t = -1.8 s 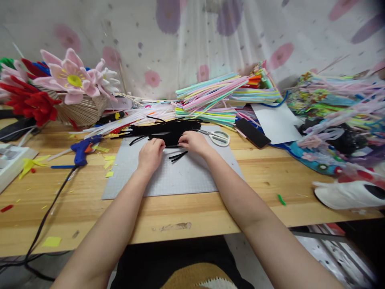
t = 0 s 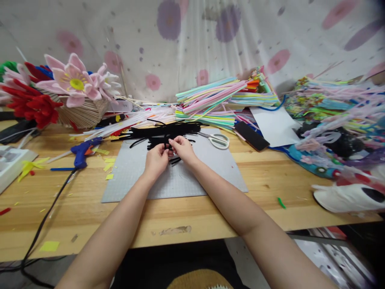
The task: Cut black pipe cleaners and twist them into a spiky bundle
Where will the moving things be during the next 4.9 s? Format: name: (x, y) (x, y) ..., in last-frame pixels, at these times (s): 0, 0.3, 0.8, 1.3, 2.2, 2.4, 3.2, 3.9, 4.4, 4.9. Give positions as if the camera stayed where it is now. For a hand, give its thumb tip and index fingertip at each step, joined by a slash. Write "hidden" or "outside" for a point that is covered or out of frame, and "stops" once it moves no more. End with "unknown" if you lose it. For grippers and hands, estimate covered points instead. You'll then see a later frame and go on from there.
short black pipe cleaner: (167, 142) (168, 145) (168, 149) (171, 146) (175, 147) (175, 147) (175, 157) stops
short black pipe cleaner: hidden hidden hidden hidden hidden hidden hidden (171, 150) (170, 141) (169, 145)
left hand: (170, 151)/(172, 148) (171, 150)/(172, 150) (171, 155)/(173, 156) (172, 155)/(174, 155) (174, 155)/(175, 154) (173, 155)/(174, 153) (167, 156)/(164, 153) (161, 152)/(161, 153) (158, 145)/(158, 145) (168, 149)/(170, 149)
right hand: (167, 139)/(173, 144) (167, 140)/(174, 144) (163, 145)/(171, 149) (171, 139)/(167, 140) (175, 136)/(174, 138) (176, 136)/(175, 138) (184, 147)/(183, 147) (182, 145)/(180, 145) (183, 135)/(182, 136) (172, 139)/(177, 140)

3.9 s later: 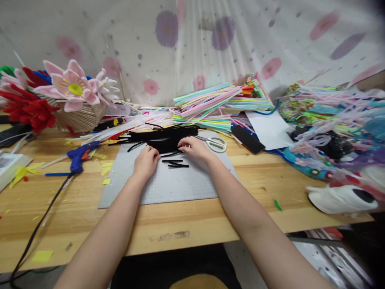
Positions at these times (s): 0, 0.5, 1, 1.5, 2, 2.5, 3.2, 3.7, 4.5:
short black pipe cleaner: (170, 154) (169, 144) (168, 149) (166, 150) (166, 149) (170, 148) (170, 146) (173, 147) (173, 151)
left hand: (160, 155)/(160, 157) (157, 149)/(157, 149) (167, 153)/(168, 153) (169, 156)/(169, 157) (174, 156)/(169, 163) (171, 153)/(169, 159) (170, 153)/(169, 158) (173, 154)/(171, 160) (178, 160)/(174, 164)
right hand: (181, 149)/(179, 148) (182, 139)/(180, 140) (171, 143)/(176, 144) (166, 148)/(172, 148) (167, 146)/(172, 147) (175, 138)/(176, 142) (174, 141)/(170, 139) (176, 139)/(173, 141) (174, 140)/(174, 142)

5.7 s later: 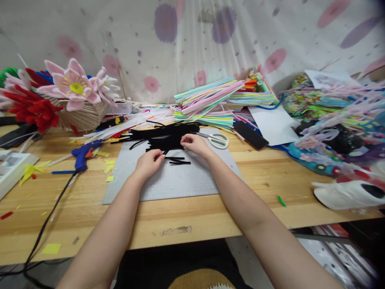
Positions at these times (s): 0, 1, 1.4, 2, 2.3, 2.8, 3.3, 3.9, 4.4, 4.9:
short black pipe cleaner: hidden (171, 138) (170, 141) (167, 148) (166, 148) (168, 150) (169, 149) (175, 144) (174, 146) (175, 148)
left hand: (165, 155)/(162, 160) (159, 147)/(159, 141) (159, 146)/(159, 148) (169, 150)/(167, 151) (168, 149)/(166, 152) (172, 154)/(171, 155) (174, 156)/(173, 159) (175, 153)/(175, 157) (172, 156)/(174, 157) (176, 158)/(174, 160)
right hand: (182, 144)/(181, 144) (186, 137)/(184, 136) (181, 136)/(183, 138) (169, 151)/(169, 153) (169, 153)/(170, 151) (168, 148)/(171, 143) (169, 143)/(170, 141) (177, 135)/(174, 136) stops

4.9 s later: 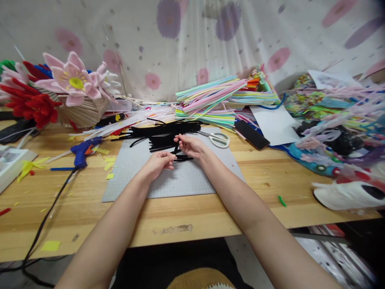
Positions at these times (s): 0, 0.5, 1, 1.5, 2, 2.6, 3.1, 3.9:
left hand: (178, 156)/(175, 159) (175, 151)/(174, 154) (166, 155)/(168, 155) (160, 149)/(160, 148) (157, 143)/(158, 143) (158, 141)/(158, 142) (170, 147)/(169, 147) (175, 154)/(165, 148)
right hand: (178, 136)/(177, 137) (179, 134)/(178, 134) (185, 143)/(186, 145) (184, 143)/(180, 143) (185, 135)/(180, 134) (177, 134)/(180, 136) (169, 143)/(174, 145) (177, 137)/(169, 134)

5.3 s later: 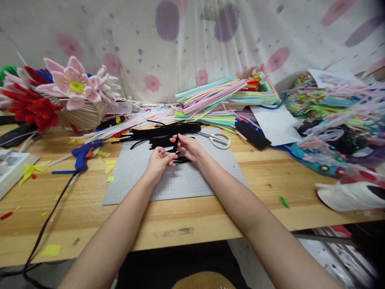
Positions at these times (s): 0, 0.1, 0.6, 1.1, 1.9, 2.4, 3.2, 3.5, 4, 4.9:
short black pipe cleaner: hidden hidden hidden hidden hidden (169, 137) (175, 142) (177, 143) (168, 142) (169, 146)
left hand: (178, 154)/(163, 152) (179, 154)/(164, 152) (181, 155)/(166, 152) (170, 156)/(166, 150) (158, 148)/(160, 149) (157, 144)/(158, 143) (164, 147)/(164, 144) (167, 148)/(167, 144) (161, 147)/(164, 146) (173, 154)/(175, 153)
right hand: (176, 134)/(175, 137) (176, 134)/(175, 137) (178, 135)/(177, 137) (187, 140)/(184, 141) (180, 145)/(178, 144) (180, 134)/(178, 135) (189, 139)/(187, 141) (190, 138)/(188, 140) (176, 139)/(175, 142) (169, 147)/(171, 146)

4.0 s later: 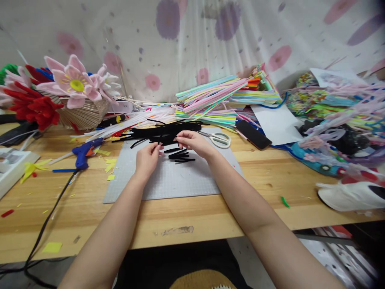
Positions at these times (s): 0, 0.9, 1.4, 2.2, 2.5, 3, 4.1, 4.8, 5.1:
short black pipe cleaner: (168, 141) (169, 145) (175, 143) (178, 145) (179, 147) (177, 146) (174, 149) (174, 149) hidden
left hand: (161, 146)/(164, 145) (173, 153)/(175, 152) (174, 154)/(176, 148) (178, 155)/(172, 147) (180, 156)/(173, 149) (176, 153)/(165, 147) (161, 145)/(162, 145) (158, 142)/(159, 142) (169, 148)/(166, 148)
right hand: (176, 138)/(175, 141) (170, 146)/(171, 145) (179, 138)/(177, 136) (176, 134)/(178, 137) (176, 135)/(179, 137) (177, 134)/(184, 138) (182, 143)/(180, 143) (179, 133)/(180, 134) (173, 138)/(177, 137)

